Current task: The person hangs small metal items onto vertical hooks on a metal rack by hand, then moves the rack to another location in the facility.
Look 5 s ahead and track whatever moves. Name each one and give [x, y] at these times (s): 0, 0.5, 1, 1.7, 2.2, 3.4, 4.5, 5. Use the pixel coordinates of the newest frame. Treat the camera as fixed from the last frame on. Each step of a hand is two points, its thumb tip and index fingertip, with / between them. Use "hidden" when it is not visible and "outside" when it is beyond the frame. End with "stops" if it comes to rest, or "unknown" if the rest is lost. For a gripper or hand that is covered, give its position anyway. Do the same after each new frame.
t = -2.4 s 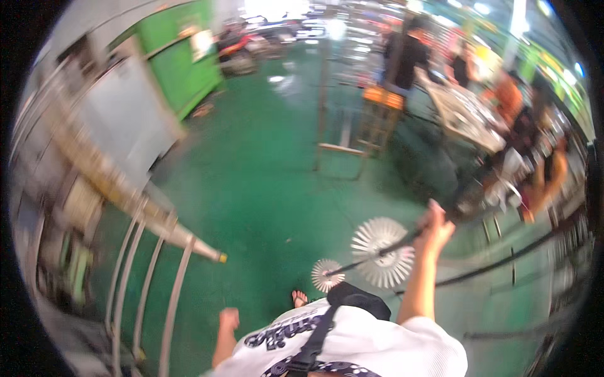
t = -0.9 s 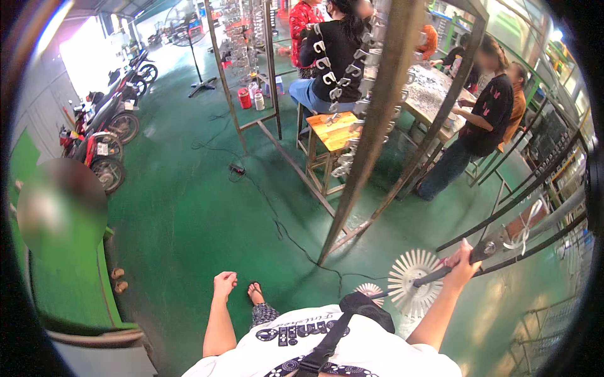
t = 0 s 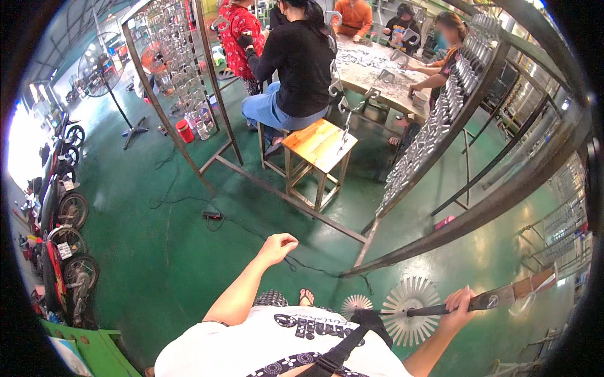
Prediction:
metal pole rack with two spoked discs: [411, 312] [350, 277] [319, 237] [289, 186] [285, 185] [300, 176] stops
string of flat metal hooks: [338, 94] [338, 94] [338, 94] [338, 94] [338, 94] [337, 70] [335, 61] [332, 57]
left hand: [296, 244]/[295, 243] [281, 186]/[282, 185] [292, 165]/[293, 165] [284, 145]/[294, 138] [282, 158]/[295, 154] [338, 97]/[341, 94] stops
right hand: [470, 287]/[460, 305] [393, 271]/[388, 281] [340, 213]/[339, 218] [289, 166]/[292, 169] [285, 185]/[291, 177] [343, 102]/[346, 98] [349, 106]/[353, 100] [347, 101]/[352, 100]

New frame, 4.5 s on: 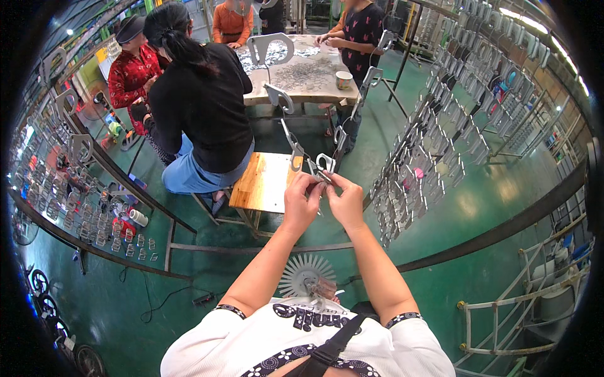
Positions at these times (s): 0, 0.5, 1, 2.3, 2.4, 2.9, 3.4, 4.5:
metal pole rack with two spoked discs: [310, 282] [310, 282] [310, 282] [310, 282] [310, 282] [310, 282] [306, 275] [299, 342]
string of flat metal hooks: [293, 141] [293, 140] [292, 140] [290, 137] [289, 136] [262, 174] stops
string of flat metal hooks: [342, 134] [338, 134] [336, 137] [342, 139] [344, 138] [341, 185] stops
left hand: [320, 186]/[318, 184] [318, 188]/[318, 184] [314, 183]/[313, 177] [304, 184]/[302, 176] [300, 184]/[299, 176] [272, 197]/[262, 174] [233, 228]/[222, 210] [244, 308]/[243, 295]
right hand: [329, 186]/[328, 173] [326, 182]/[328, 175] [328, 178]/[329, 174] [333, 174]/[336, 172] [335, 173]/[338, 172] [345, 191]/[348, 176] [318, 300]/[305, 274] [300, 352]/[305, 354]

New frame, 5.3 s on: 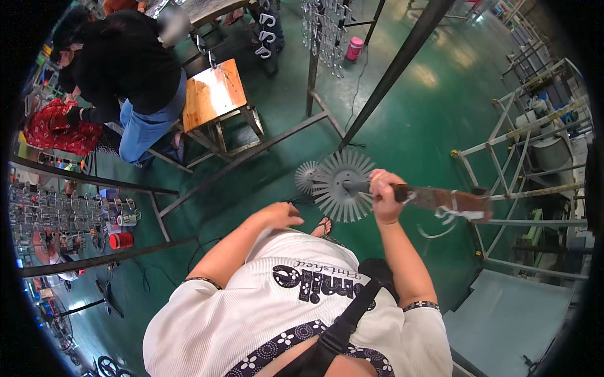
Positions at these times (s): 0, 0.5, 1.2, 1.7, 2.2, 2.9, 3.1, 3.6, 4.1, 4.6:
metal pole rack with two spoked discs: [346, 185] [326, 154] [301, 151] [319, 151] [339, 171] [346, 157] [357, 135] [375, 102] [372, 103] [368, 104]
string of flat metal hooks: [201, 45] [201, 45] [201, 45] [201, 45] [201, 45] [167, 22] [194, 38] [296, 149] [324, 179] [334, 175]
left hand: [302, 222]/[295, 213] [270, 207]/[268, 200] [241, 221]/[239, 215] [241, 229]/[238, 223] unknown
right hand: [382, 183]/[382, 192] [368, 142]/[366, 151] [316, 128]/[322, 139] [370, 124]/[373, 133] [470, 117]/[466, 135] [473, 95]/[470, 114] [467, 76]/[470, 94] [458, 49]/[460, 65] unknown

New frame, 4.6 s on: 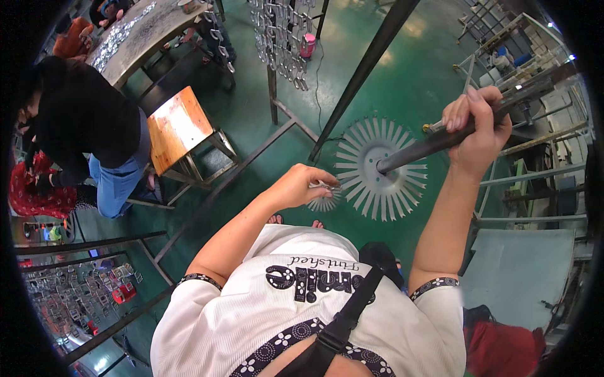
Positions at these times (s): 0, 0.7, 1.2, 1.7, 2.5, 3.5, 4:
metal pole rack with two spoked discs: [381, 169] [397, 182] [413, 184] [423, 181] [423, 147] [436, 150] [433, 145]
string of flat metal hooks: [324, 191] [335, 194] [300, 203] [340, 195] [329, 187] hidden hidden
string of flat metal hooks: [218, 40] [218, 40] [218, 40] outside [265, 106] [338, 188] [332, 180]
left hand: [328, 194]/[334, 183] [113, 16]/[115, 9] unknown
right hand: [473, 91]/[472, 104] [498, 97]/[497, 115] [501, 108]/[503, 123] [506, 110]/[507, 126] [504, 77]/[497, 97] stops

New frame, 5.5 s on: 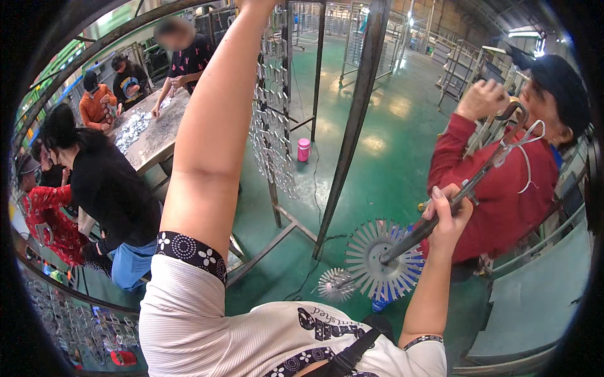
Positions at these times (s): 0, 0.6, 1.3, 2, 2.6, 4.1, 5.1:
metal pole rack with two spoked discs: [384, 259] [386, 257] [395, 241] [393, 242] [380, 271] [399, 260] [401, 240]
string of flat metal hooks: [281, 99] [301, 156] [329, 256] [346, 276] hidden hidden hidden
string of flat metal hooks: hidden hidden hidden hidden hidden [269, 108] [327, 235]
left hand: outside [291, 58]/[290, 56] [329, 241]/[330, 239] [350, 269]/[349, 267] [210, 160]/[208, 151] outside [324, 208]/[324, 206]
right hand: [436, 189]/[439, 206] [444, 181]/[441, 191] [439, 169]/[436, 182] [435, 168]/[432, 181] [447, 204]/[442, 212] [448, 201]/[451, 205] [454, 178]/[450, 190]

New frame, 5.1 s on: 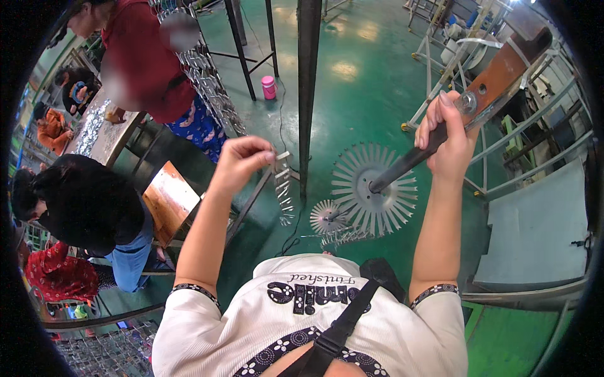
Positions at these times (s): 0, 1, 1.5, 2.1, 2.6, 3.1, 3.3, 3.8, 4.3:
metal pole rack with two spoked discs: [375, 188] [357, 199] [355, 209] [335, 241] [346, 243] [350, 247] [354, 246] [352, 250] [349, 244]
string of flat metal hooks: [283, 188] [325, 233] [320, 237] hidden hidden hidden hidden hidden hidden
left hand: [271, 156]/[271, 153] [322, 229]/[323, 226] [321, 229]/[322, 226] [311, 246]/[313, 238] [235, 264]/[234, 257] [37, 157]/[27, 153] unknown
right hand: [444, 94]/[440, 111] [423, 80]/[421, 107] [408, 92]/[409, 113] [424, 136]/[421, 147] [408, 173]/[406, 184] [405, 192]/[404, 202] [405, 196]/[404, 204] [397, 202]/[397, 209] [401, 193]/[398, 203]

